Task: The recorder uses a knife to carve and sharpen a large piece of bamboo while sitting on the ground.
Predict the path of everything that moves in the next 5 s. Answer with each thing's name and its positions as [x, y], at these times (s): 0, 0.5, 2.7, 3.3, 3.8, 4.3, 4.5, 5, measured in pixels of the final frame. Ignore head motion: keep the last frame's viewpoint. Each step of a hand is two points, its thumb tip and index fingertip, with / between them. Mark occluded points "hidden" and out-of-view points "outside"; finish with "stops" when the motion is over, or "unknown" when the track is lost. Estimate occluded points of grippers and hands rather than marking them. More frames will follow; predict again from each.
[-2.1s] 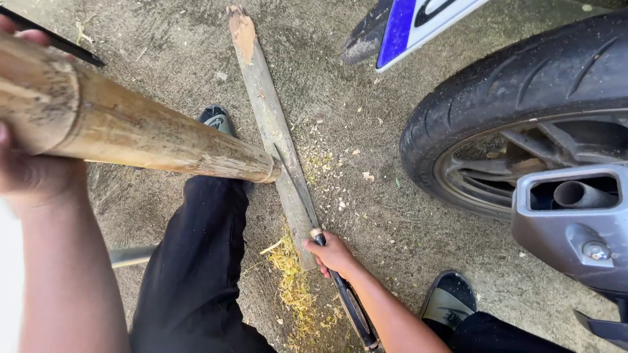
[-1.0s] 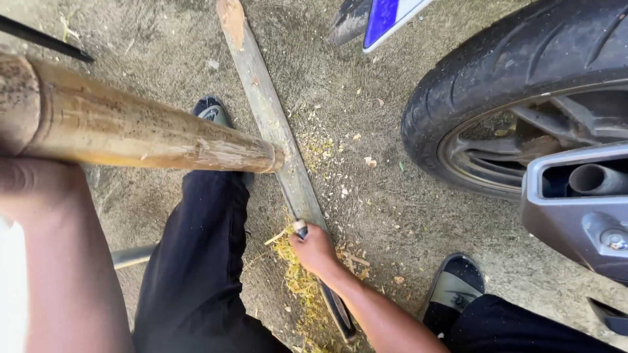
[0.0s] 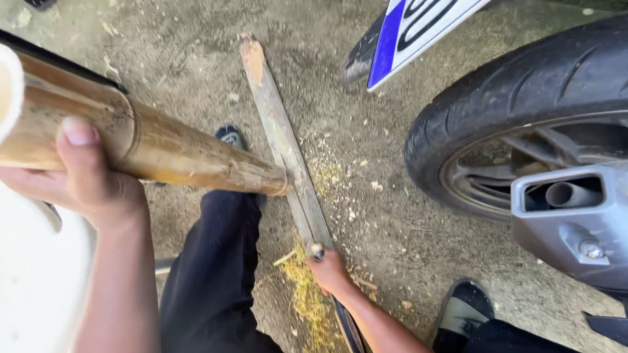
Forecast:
large bamboo tube: [147, 145] [135, 140] [290, 340] outside outside [272, 340] [275, 341] [276, 325]
long knife with black handle: [318, 251] [317, 253] [315, 262] [332, 238] [351, 253] [326, 245] [330, 245] [336, 239]
left hand: [72, 131]/[10, 108] [87, 132]/outside outside outside unknown
right hand: [310, 259]/[311, 245] [306, 261]/[309, 268] [294, 257]/[309, 275] [309, 243]/[326, 249] [331, 251]/[340, 259] [298, 255]/[316, 255] [302, 255]/[316, 256] [328, 206]/[330, 241]

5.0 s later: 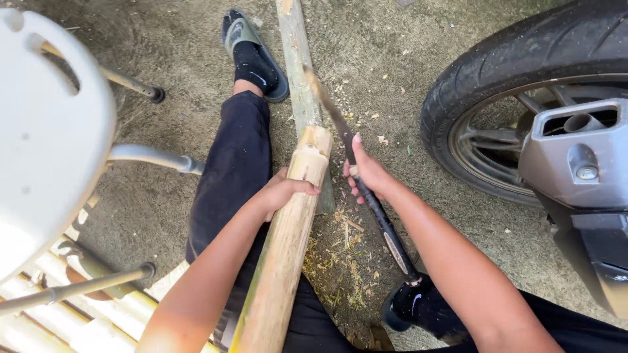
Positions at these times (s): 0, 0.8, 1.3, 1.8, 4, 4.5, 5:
large bamboo tube: [285, 240] [279, 256] [270, 231] [271, 226] [180, 196] [200, 164] [212, 143]
long knife with black handle: [356, 174] [366, 205] [341, 183] [337, 187] hidden [330, 170] [324, 165]
left hand: [316, 194]/[306, 179] [305, 230]/[299, 195] [297, 201]/[282, 180] [295, 197]/[282, 170] [134, 245]/[119, 182] unknown
right hand: [358, 140]/[348, 176] [350, 208]/[360, 218] [326, 189]/[346, 193] [317, 201]/[349, 198] [319, 161]/[325, 190] [323, 162]/[329, 186] [318, 160]/[324, 184]

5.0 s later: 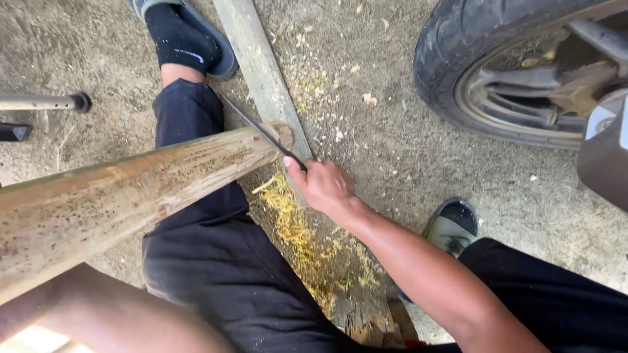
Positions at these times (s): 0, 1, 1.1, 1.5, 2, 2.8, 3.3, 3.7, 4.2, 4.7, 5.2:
large bamboo tube: [137, 194] [91, 223] [91, 228] [74, 231] [65, 244] [93, 265] [43, 242] outside outside [20, 205] [21, 191]
long knife with black handle: [298, 164] [304, 162] [300, 165] [298, 160] [300, 163] [305, 162] [296, 169] [303, 170] [312, 172] [304, 185] [312, 187]
left hand: outside outside outside outside outside outside [2, 286]/outside [89, 231]/outside [77, 246]/outside [40, 225]/outside [46, 217]/outside
right hand: [288, 163]/[304, 183] [296, 160]/[314, 189] [290, 162]/[311, 191] [290, 159]/[312, 189] [295, 162]/[315, 190] [304, 166]/[321, 194] [281, 165]/[303, 190] [284, 177]/[283, 167] [299, 186]/[309, 189] [298, 187]/[312, 196] [303, 190]/[314, 194]

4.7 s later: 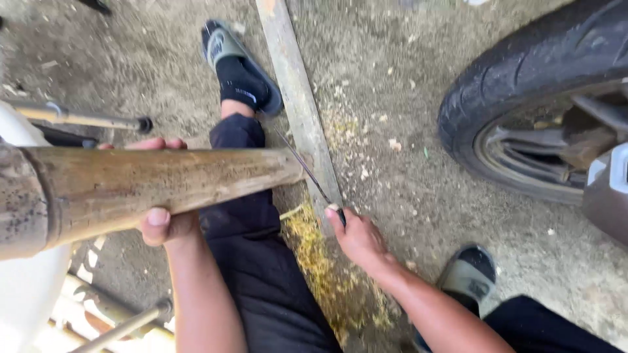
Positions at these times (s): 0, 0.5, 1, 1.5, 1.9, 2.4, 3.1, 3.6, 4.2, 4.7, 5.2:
large bamboo tube: [142, 186] [146, 176] [144, 183] [141, 181] [133, 179] [136, 174] [135, 170] [149, 163] [158, 176] [155, 175] [149, 167]
long knife with black handle: [336, 211] [342, 214] [348, 218] [343, 210] [346, 222] [344, 214] [347, 229] [341, 214] [342, 217] [345, 216] [351, 219]
left hand: [156, 201]/[105, 141] [161, 196]/[124, 131] [172, 205]/[117, 141] [182, 206]/[126, 141] [180, 199]/[143, 140] [185, 186]/[136, 140] [187, 185]/[128, 134] [192, 191]/[153, 130] [198, 200]/[152, 130] [183, 199]/[142, 128] [190, 194]/[139, 124]
right hand: [330, 212]/[341, 223] [334, 215]/[343, 221] [341, 219]/[351, 223] [336, 215]/[347, 223] [339, 225]/[349, 233] [336, 218]/[346, 223] [340, 229]/[346, 226] [335, 218]/[339, 224] [336, 222]/[343, 233] [339, 220]/[349, 231] [345, 221]/[354, 227]

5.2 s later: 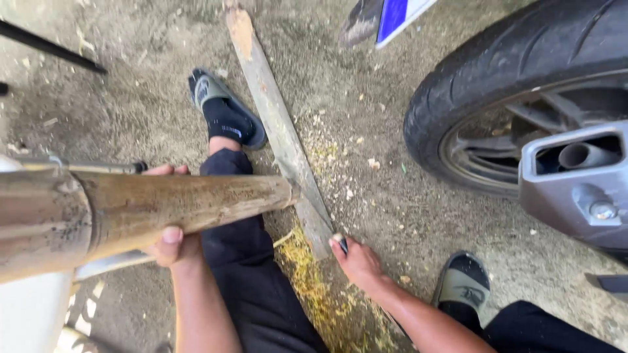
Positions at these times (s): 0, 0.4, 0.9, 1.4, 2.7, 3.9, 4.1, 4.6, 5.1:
large bamboo tube: [137, 211] [132, 221] [132, 218] [135, 217] [123, 224] [116, 218] [116, 217] [104, 222] [140, 203]
long knife with black handle: [339, 239] [336, 238] [345, 248] [338, 237] [340, 242] [331, 250] [325, 245] [329, 250] [335, 241]
left hand: [173, 230]/[128, 175] [174, 228]/[132, 175] [164, 235]/[133, 178] [166, 236]/[130, 180] [167, 234]/[124, 183] [181, 222]/[117, 198] [187, 214]/[144, 201] [178, 208]/[154, 199] [215, 198]/[144, 183]
right hand: [334, 241]/[344, 246] [330, 242]/[341, 248] [339, 253]/[349, 261] [331, 242]/[346, 252] [332, 246]/[344, 254] [324, 256]/[336, 260] [320, 252]/[329, 258] [324, 256]/[332, 264] [325, 247]/[333, 252]

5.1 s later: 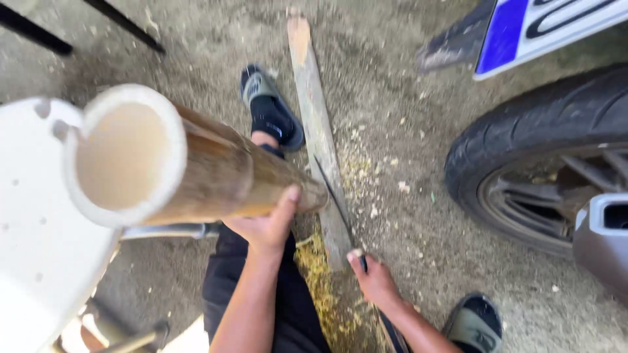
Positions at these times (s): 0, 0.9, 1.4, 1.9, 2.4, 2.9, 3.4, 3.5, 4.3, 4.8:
large bamboo tube: [221, 175] [196, 185] [203, 185] [187, 186] [201, 190] [214, 188] [222, 187] [227, 184] [197, 196] [180, 222]
long knife with black handle: [359, 254] [358, 262] [353, 263] [352, 245] [357, 256] [354, 252] [359, 252] [354, 254] [352, 268] [350, 223]
left hand: [288, 184]/[225, 157] [285, 194]/[234, 166] [288, 197]/[243, 166] [281, 197]/[238, 169] [283, 201]/[240, 166] [289, 206]/[248, 173] [290, 209]/[258, 183] [294, 207]/[266, 186] [285, 209]/[243, 178] [280, 230]/[239, 191]
right hand: [350, 257]/[355, 265] [345, 259]/[355, 272] [341, 266]/[345, 273] [342, 248]/[347, 250] [349, 260]/[351, 264] [342, 256]/[350, 270] [349, 258]/[354, 269] [344, 260]/[349, 268] [341, 272]/[343, 277] [348, 239]/[355, 229]

